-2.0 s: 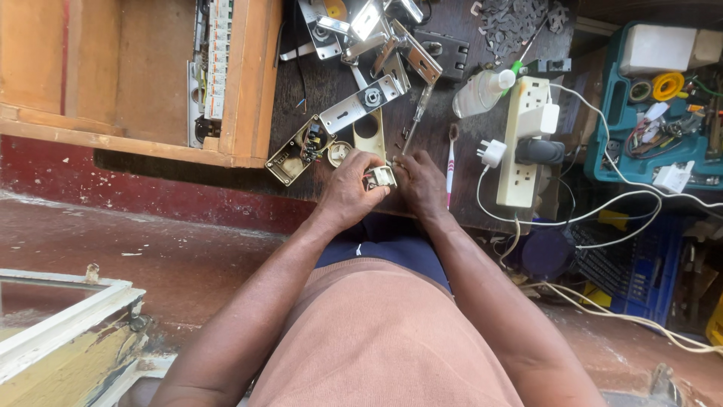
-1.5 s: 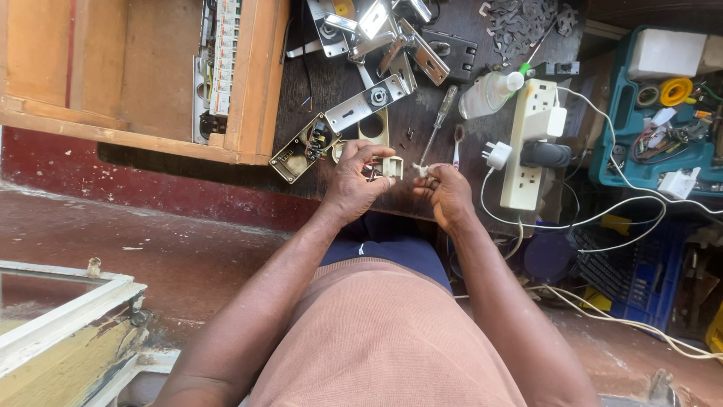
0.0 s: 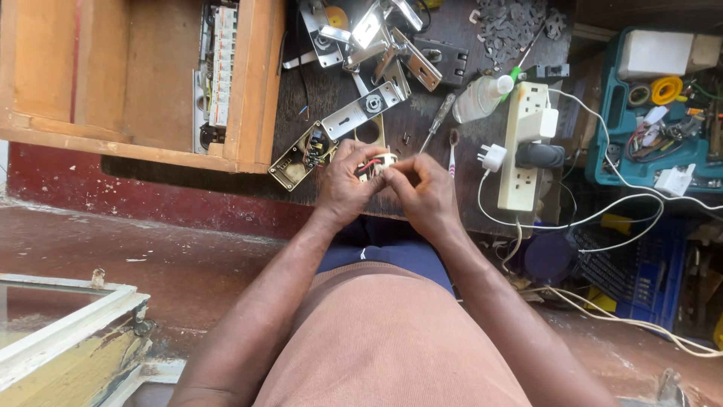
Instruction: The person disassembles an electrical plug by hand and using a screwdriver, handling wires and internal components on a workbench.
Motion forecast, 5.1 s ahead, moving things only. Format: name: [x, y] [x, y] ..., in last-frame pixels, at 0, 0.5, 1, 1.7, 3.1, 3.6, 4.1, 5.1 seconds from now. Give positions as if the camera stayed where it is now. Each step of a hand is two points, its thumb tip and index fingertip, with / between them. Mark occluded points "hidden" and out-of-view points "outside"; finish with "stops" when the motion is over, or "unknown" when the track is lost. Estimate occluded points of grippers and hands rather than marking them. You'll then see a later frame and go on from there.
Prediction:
cream round electrical plug with red wires: [380, 165] [378, 167] [383, 170] [386, 165] [364, 180] [362, 180] [369, 176] [362, 170]
small off-white scrap of cloth: hidden hidden [400, 171] [410, 158] hidden hidden [374, 161] hidden
left hand: [397, 176]/[387, 152] [401, 179]/[395, 152] [401, 185]/[393, 155] [384, 183]/[383, 129] [348, 154]/[366, 166] [336, 151]/[361, 165] [361, 144]/[384, 152] [343, 147]/[369, 155]
right hand: [390, 165]/[394, 167] [394, 155]/[401, 157] [400, 162]/[403, 163] [415, 155]/[407, 158] [373, 169]/[374, 168] [369, 183]/[367, 177] [379, 174]/[381, 165] [374, 172]/[379, 167]

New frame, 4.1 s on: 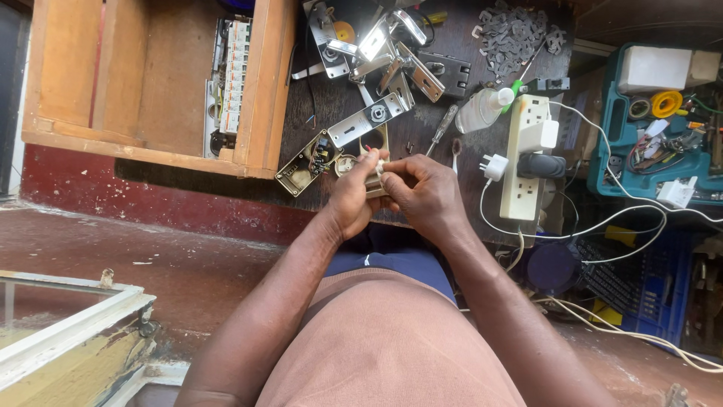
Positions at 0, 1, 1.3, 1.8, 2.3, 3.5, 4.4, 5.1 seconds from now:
small off-white scrap of cloth: [381, 166] hidden hidden hidden hidden [403, 151] [381, 180] [386, 162]
left hand: [368, 149]/[390, 158] [350, 153]/[375, 161] [362, 148]/[383, 164] [359, 148]/[375, 159] [353, 156]/[372, 160] [363, 150]/[391, 160] [364, 155]/[382, 172] [351, 149]/[375, 155]
right hand: [385, 179]/[387, 170] [381, 177]/[385, 171] [387, 175]/[388, 172] [376, 179]/[380, 167] [378, 178]/[380, 178] [417, 161]/[414, 152] [383, 190]/[383, 187] [393, 174]/[393, 168]

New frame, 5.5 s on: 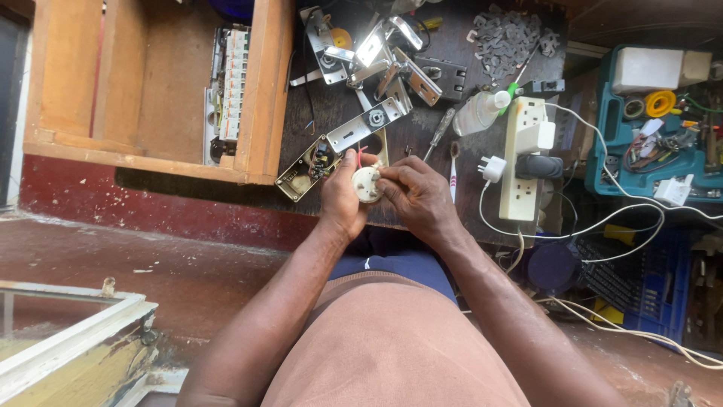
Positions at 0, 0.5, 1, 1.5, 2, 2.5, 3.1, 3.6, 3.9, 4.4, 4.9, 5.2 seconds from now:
cream round electrical plug with red wires: [367, 184] [370, 181] [371, 181] [372, 188] [374, 187] [372, 183] [364, 169] [366, 173] [362, 167] [369, 169] stops
small off-white scrap of cloth: [378, 168] [376, 164] [381, 169] [385, 165] [383, 165] [382, 165] [387, 159] [385, 167] [387, 171] [389, 179] hidden hidden
left hand: [346, 151]/[370, 158] [343, 151]/[367, 160] [345, 148]/[372, 159] [353, 150]/[378, 162] [369, 147]/[378, 161] [351, 143]/[370, 164] [337, 148]/[364, 151] [349, 143]/[365, 153] [331, 153]/[357, 150] [332, 145]/[353, 150] [337, 151]/[360, 156] [341, 148]/[361, 153]
right hand: [379, 184]/[381, 172] [381, 178]/[382, 172] [381, 184]/[382, 169] [392, 174]/[387, 172] [382, 172]/[380, 167] [384, 168]/[383, 162] [379, 184]/[381, 178] [386, 173]/[388, 169] [369, 189]/[372, 182] [396, 179]/[396, 175] [372, 187]/[372, 183] [369, 188]/[368, 179]

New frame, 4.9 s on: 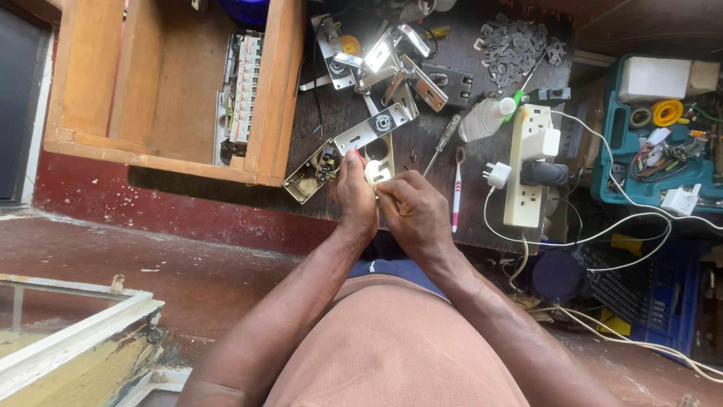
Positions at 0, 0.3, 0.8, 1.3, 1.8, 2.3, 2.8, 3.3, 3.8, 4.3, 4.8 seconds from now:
cream round electrical plug with red wires: [377, 174] [375, 172] [370, 184] [371, 185] [377, 184] [398, 188] [411, 190] [406, 189] [402, 191] [399, 191] [393, 191]
small off-white scrap of cloth: hidden hidden hidden hidden hidden [421, 172] [435, 185] [442, 184] [426, 183] [409, 182] [395, 184]
left hand: [344, 155]/[366, 160] [347, 152]/[367, 157] [351, 153]/[363, 165] [351, 152]/[369, 157] [363, 152]/[380, 167] [386, 156]/[400, 168] [428, 204]/[410, 142] [414, 206]/[414, 147] [420, 206]/[404, 143] [420, 207]/[404, 148] [417, 205]/[399, 160]
right hand: [378, 190]/[377, 186] [374, 191]/[374, 182] [382, 188]/[378, 178] [376, 186]/[375, 177] [378, 173]/[379, 169] [426, 177]/[423, 172] [435, 188]/[428, 181] [444, 185]/[441, 178] [414, 203]/[411, 182] [415, 196]/[415, 185] [400, 196]/[402, 188]

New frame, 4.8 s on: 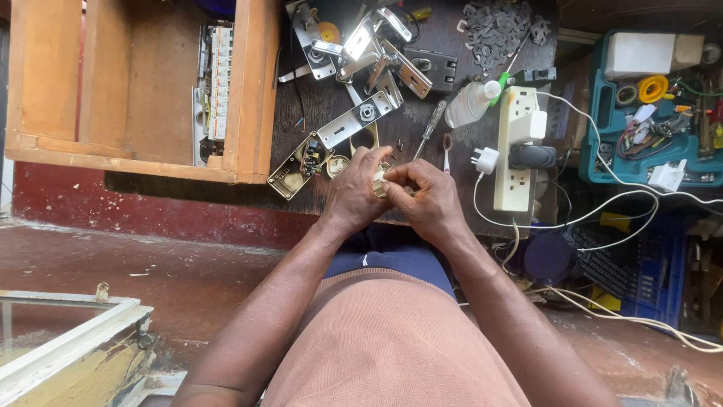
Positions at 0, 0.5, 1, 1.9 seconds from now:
clear-handled screwdriver: [427, 132] [427, 132] [427, 132] [465, 125]
small off-white scrap of cloth: [382, 174] [386, 174] [410, 170] [404, 157]
left hand: [406, 195]/[386, 149] [400, 193]/[395, 160] [390, 176]/[403, 160] [395, 184]/[394, 153]
right hand: [387, 186]/[390, 178] [391, 185]/[391, 180] [433, 147]/[429, 145] [435, 153]/[438, 139]

